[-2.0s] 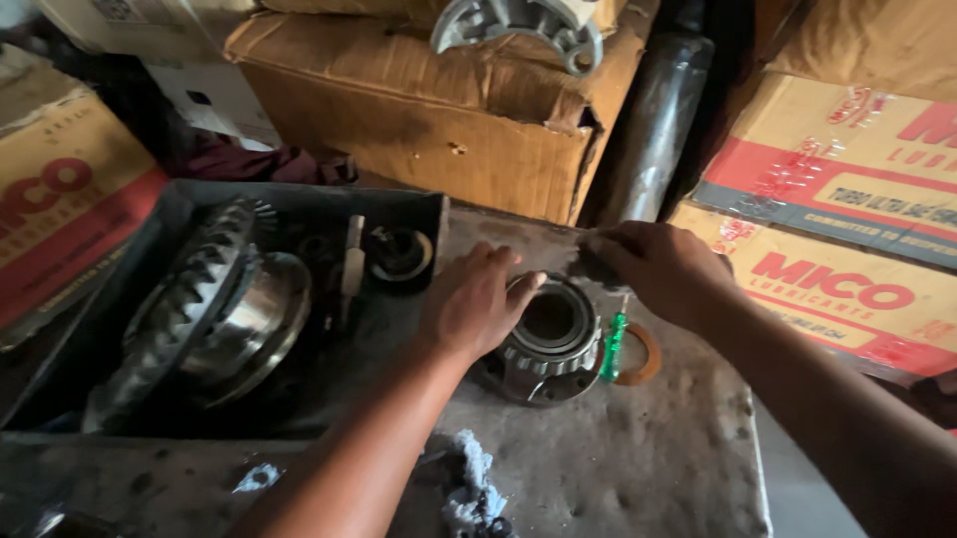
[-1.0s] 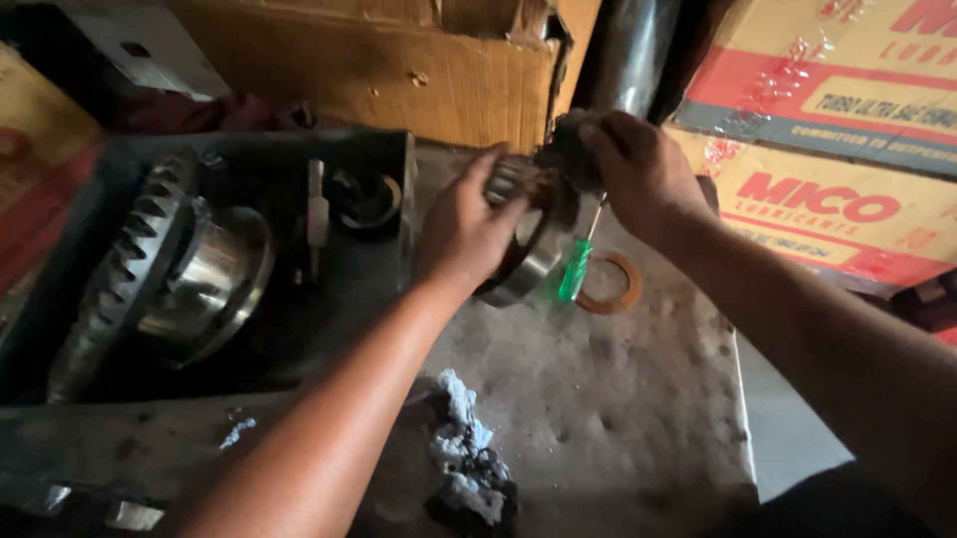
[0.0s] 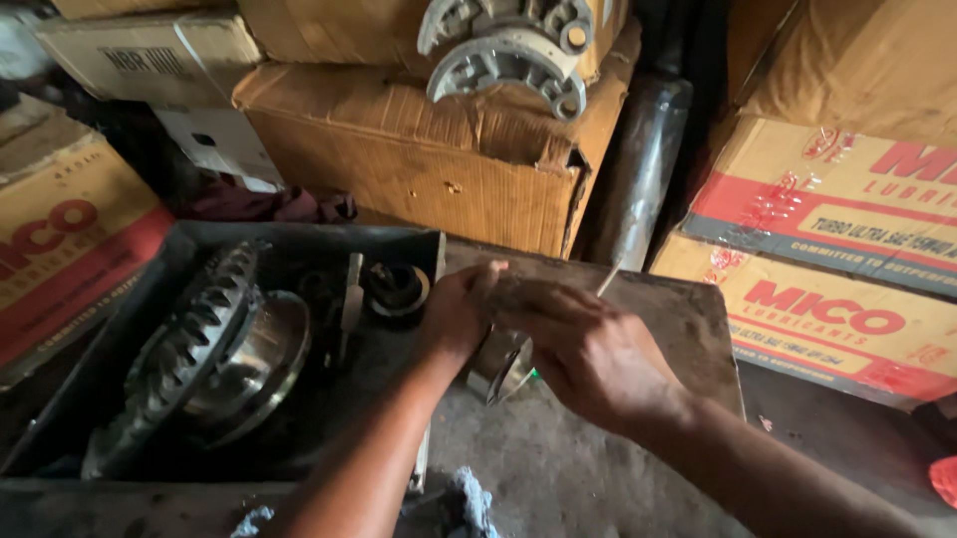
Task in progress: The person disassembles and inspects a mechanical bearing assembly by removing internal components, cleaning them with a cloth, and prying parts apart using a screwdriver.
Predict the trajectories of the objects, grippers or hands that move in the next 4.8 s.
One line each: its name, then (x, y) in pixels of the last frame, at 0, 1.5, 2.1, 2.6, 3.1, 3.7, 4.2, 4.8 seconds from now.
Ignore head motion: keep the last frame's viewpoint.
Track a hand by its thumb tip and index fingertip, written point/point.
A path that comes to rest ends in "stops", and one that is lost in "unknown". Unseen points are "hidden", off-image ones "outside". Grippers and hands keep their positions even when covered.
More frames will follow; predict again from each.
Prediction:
round steel differential housing with bearing: (501, 353) (500, 358) (520, 350) (520, 347) (539, 339) (521, 330) (528, 335) (517, 335)
small dirty grey rag: (505, 293) (514, 310) (556, 304) hidden hidden (574, 311) (562, 255) (530, 257)
left hand: (496, 264)/(512, 267) (496, 276)/(499, 285) (532, 295)/(524, 295) (533, 292)/(531, 272) (543, 280)/(536, 276) (523, 266)/(508, 274) (543, 294)/(525, 268) (522, 303)/(516, 265)
right hand: (549, 342)/(511, 313) (547, 314)/(538, 306) (559, 286)/(558, 299) (546, 279)/(546, 279) (563, 277)/(570, 284) (551, 324)/(570, 294) (573, 262)/(560, 240) (552, 296)/(537, 262)

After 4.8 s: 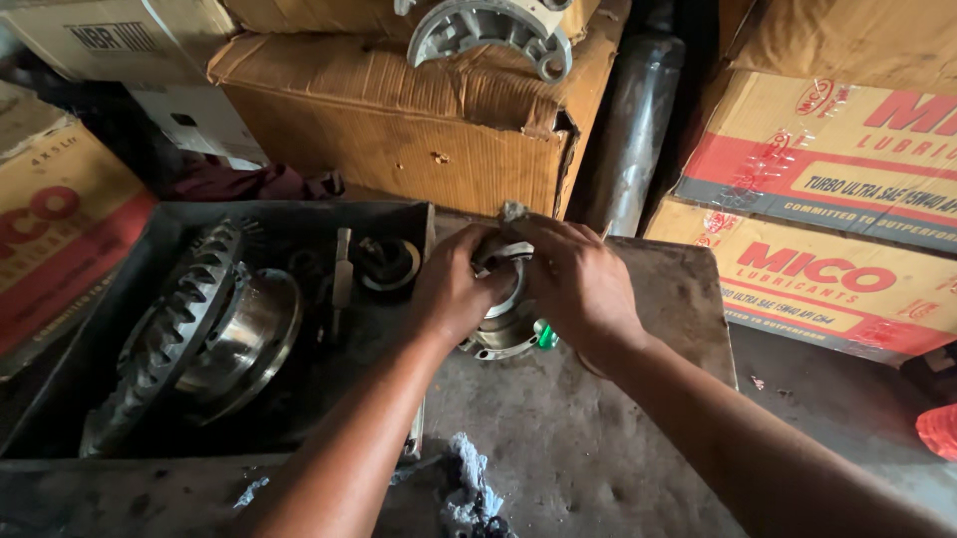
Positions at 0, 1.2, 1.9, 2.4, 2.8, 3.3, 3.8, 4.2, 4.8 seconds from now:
round steel differential housing with bearing: (505, 303) (517, 314) (507, 317) (523, 311) (508, 313) (510, 316) (512, 313) (505, 316) (514, 314)
small dirty grey rag: (514, 223) (513, 216) (497, 254) (510, 211) (470, 237) (478, 243) (502, 256) (497, 256) (489, 256)
left hand: (509, 270)/(501, 232) (520, 246)/(522, 233) (481, 221)/(476, 200) (526, 239)/(507, 182) (472, 244)/(455, 231) (487, 233)/(473, 237) (529, 258)/(513, 240) (518, 245)/(465, 248) (524, 237)/(504, 233)
right hand: (538, 262)/(522, 227) (533, 275)/(510, 213) (504, 288)/(485, 260) (533, 207)/(508, 201) (519, 269)/(526, 238) (516, 277)/(528, 245) (526, 268)/(532, 248) (519, 276)/(534, 251) (525, 273)/(544, 257)

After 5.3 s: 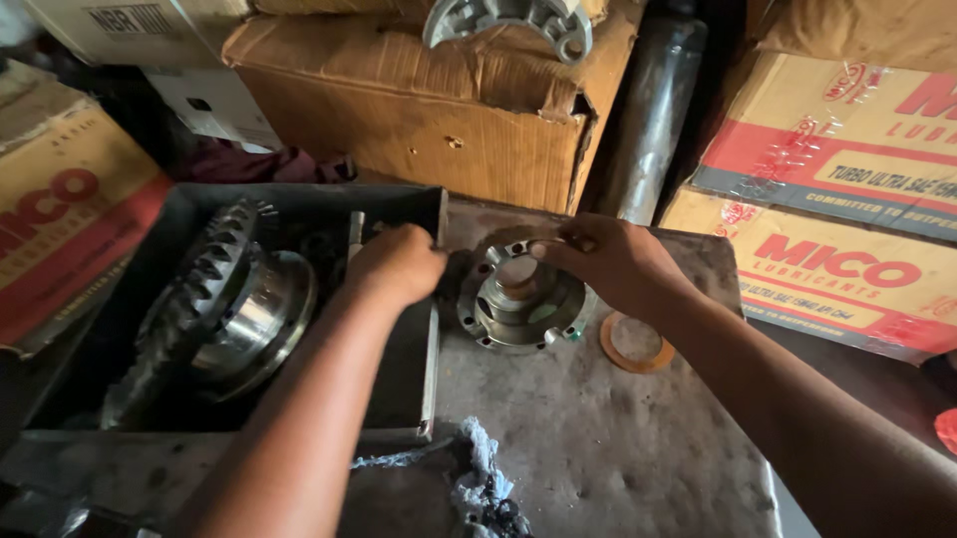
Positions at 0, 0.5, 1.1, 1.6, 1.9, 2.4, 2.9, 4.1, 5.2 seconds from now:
small dirty grey rag: hidden hidden hidden hidden hidden hidden hidden (558, 225) (586, 251)
left hand: (451, 251)/(424, 255) (513, 213)/(462, 266) (505, 213)/(467, 264) (492, 213)/(453, 245) (478, 224)/(453, 235) (504, 216)/(486, 226) (486, 192)/(466, 221) (552, 254)/(520, 217) (547, 262)/(523, 218)
right hand: (533, 251)/(560, 235) (528, 249)/(560, 234) (529, 251)/(557, 226) (529, 253)/(559, 233) (530, 251)/(556, 236) (529, 254)/(555, 232) (524, 250)/(549, 228) (566, 221)/(566, 228) (576, 234)/(570, 243)

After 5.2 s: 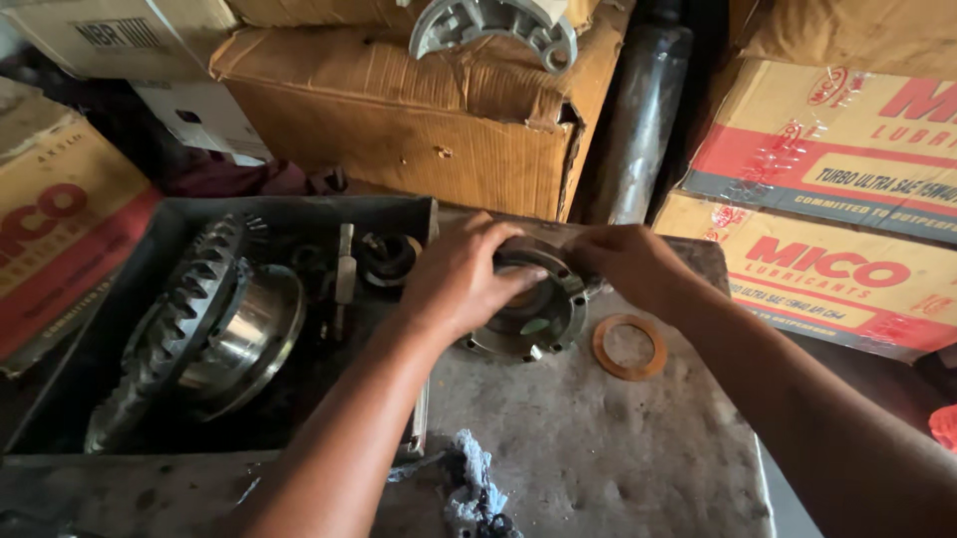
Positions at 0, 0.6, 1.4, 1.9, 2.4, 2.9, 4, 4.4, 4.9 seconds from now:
small dirty grey rag: (579, 262) (556, 244) (553, 240) (569, 278) (574, 236) (550, 219) (534, 253) (543, 237) (509, 245)
left hand: (539, 273)/(515, 229) (526, 269)/(511, 237) (528, 264)/(510, 237) (529, 267)/(506, 233) (522, 279)/(497, 244) (531, 275)/(499, 239) (530, 275)/(493, 245) (533, 268)/(497, 243) (529, 271)/(508, 229)
right hand: (569, 244)/(562, 253) (562, 238)/(560, 231) (549, 236)/(554, 227) (566, 291)/(561, 274) (560, 269)/(569, 227) (538, 246)/(535, 226) (532, 238)/(548, 232) (543, 221)/(553, 209) (524, 239)/(523, 218)

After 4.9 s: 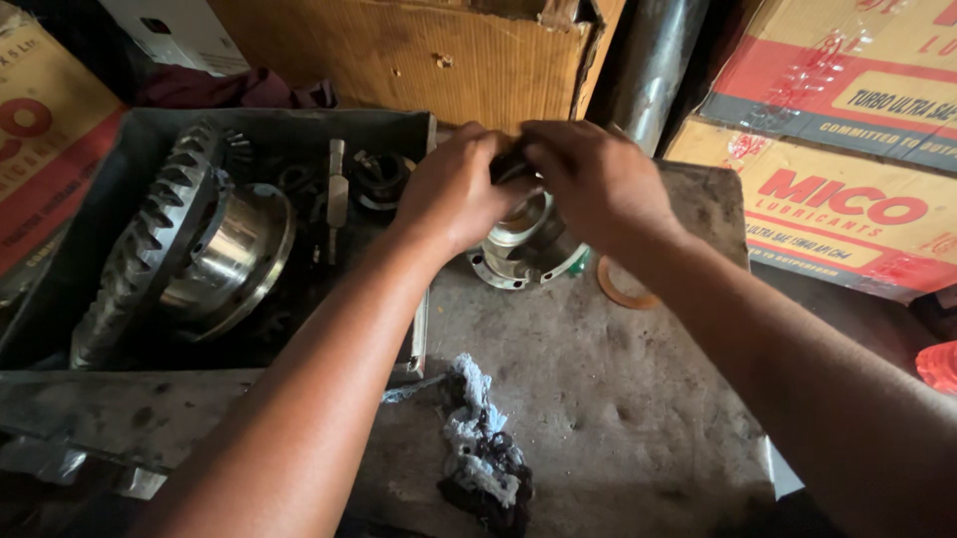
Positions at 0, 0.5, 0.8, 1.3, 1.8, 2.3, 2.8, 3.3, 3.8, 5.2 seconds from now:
small dirty grey rag: (517, 157) (511, 159) (607, 177) (595, 153) (516, 163) (597, 176) (518, 151) (520, 98) (542, 153) (488, 159)
left hand: (538, 189)/(516, 142) (531, 190)/(516, 147) (543, 188)/(508, 165) (545, 187)/(509, 162) (542, 184)/(525, 142) (543, 190)/(512, 156) (531, 188)/(518, 141) (516, 98)/(513, 92) (534, 162)/(528, 148) (491, 174)/(480, 152)
right hand: (535, 149)/(533, 126) (523, 154)/(519, 136) (602, 152)/(601, 155) (599, 172)/(586, 149) (531, 168)/(525, 147) (604, 189)/(605, 171) (541, 157)/(541, 67) (585, 114)/(657, 48) (561, 150)/(559, 153) (554, 194)/(544, 149)

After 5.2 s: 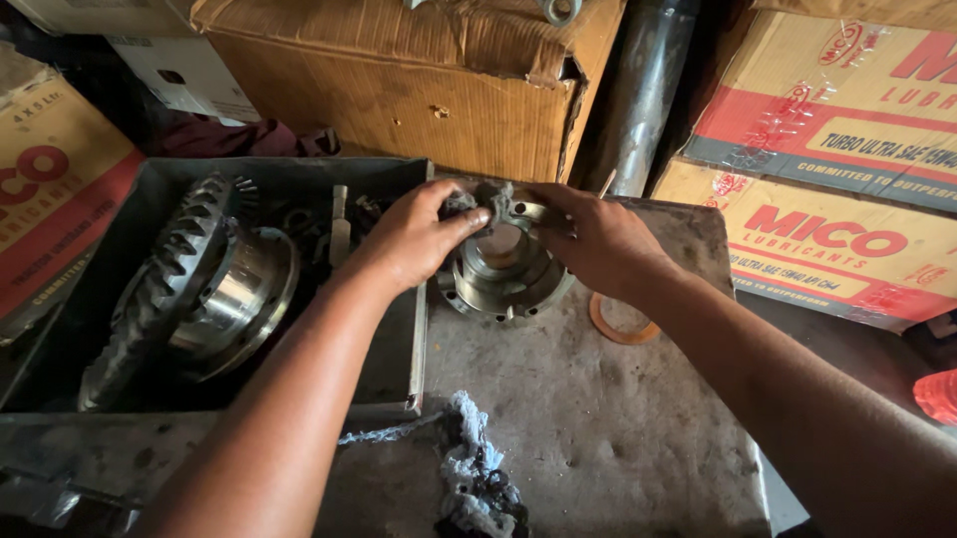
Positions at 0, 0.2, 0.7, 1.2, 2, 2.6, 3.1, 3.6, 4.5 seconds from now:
round steel differential housing with bearing: (507, 260) (501, 264) (505, 261) (509, 259) (525, 239) (521, 242) (521, 256) (505, 260) (524, 259)
small dirty grey rag: (478, 203) (466, 216) (481, 205) (464, 225) (472, 208) (480, 207) (498, 214) (482, 187) (509, 217)
left hand: (481, 218)/(471, 197) (463, 238)/(454, 207) (492, 212)/(448, 210) (456, 242)/(437, 221) (474, 226)/(460, 211) (476, 212)/(437, 233) (500, 206)/(470, 188) (471, 182)/(458, 180) (499, 222)/(487, 222)
right hand: (540, 236)/(530, 194) (533, 236)/(525, 186) (541, 230)/(533, 187) (541, 229)/(532, 187) (568, 221)/(565, 192) (558, 225)/(563, 183) (547, 229)/(542, 186) (536, 236)/(549, 208) (550, 237)/(563, 204)

